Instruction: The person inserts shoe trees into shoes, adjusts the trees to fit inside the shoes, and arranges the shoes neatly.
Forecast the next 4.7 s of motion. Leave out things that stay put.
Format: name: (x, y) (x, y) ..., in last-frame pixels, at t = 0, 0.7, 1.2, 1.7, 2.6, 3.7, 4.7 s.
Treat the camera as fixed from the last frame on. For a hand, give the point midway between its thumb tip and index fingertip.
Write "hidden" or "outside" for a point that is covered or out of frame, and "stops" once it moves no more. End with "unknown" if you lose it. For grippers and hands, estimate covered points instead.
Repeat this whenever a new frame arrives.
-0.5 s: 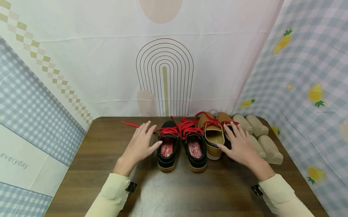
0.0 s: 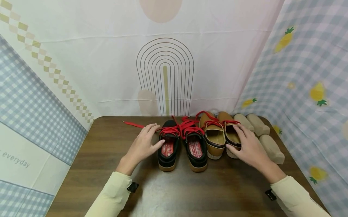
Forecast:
right hand: (231, 135) (242, 139) (247, 143) (251, 146) (261, 152) stops

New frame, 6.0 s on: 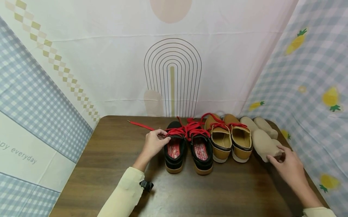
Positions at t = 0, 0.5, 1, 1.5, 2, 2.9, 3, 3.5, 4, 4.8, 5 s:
beige molded shoe tree: (266, 145) (267, 140) (262, 134) (252, 131) (242, 129) (225, 129) (224, 130) (216, 134) (207, 140) (196, 148) (194, 150)
right hand: (273, 151) (274, 145) (271, 140) (262, 137) (252, 134) (237, 134) (235, 134) (227, 138) (219, 142) (207, 150) (205, 151)

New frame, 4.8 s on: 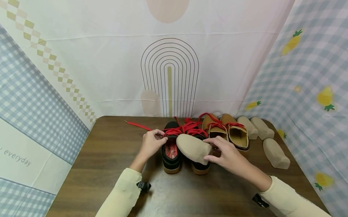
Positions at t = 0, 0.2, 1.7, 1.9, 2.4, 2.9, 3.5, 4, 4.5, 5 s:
beige molded shoe tree: (194, 148) (191, 150) (180, 152) (179, 152) (176, 150) (176, 150) (175, 150) (174, 150) stops
right hand: (204, 150) (202, 151) (187, 154) (185, 153) (182, 149) (180, 148) (180, 148) (177, 147) (175, 146) (174, 144)

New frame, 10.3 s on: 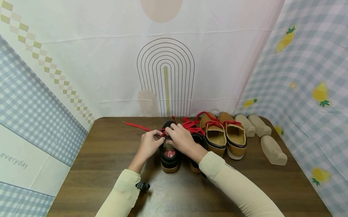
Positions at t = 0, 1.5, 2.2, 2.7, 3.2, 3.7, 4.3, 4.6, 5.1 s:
left hand: (165, 136) (166, 137) (167, 135) (172, 133) (182, 134) (189, 137) (191, 136) stops
right hand: (169, 139) (171, 138) (180, 138) (192, 139) (208, 140) (224, 142) (244, 143) (253, 143) (265, 145)

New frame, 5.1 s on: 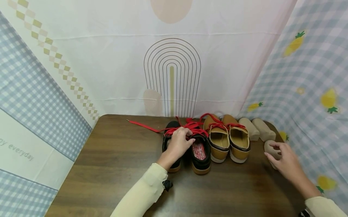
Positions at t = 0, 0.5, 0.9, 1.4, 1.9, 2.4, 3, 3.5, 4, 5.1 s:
beige molded shoe tree: (273, 151) (273, 151) (273, 151) (277, 155) (278, 155) (278, 155) (279, 154) (278, 154) (279, 153) (270, 142)
right hand: (269, 149) (275, 154) (279, 154) (284, 157) (284, 158) (284, 159) (284, 159) (283, 159) (286, 160) (279, 149)

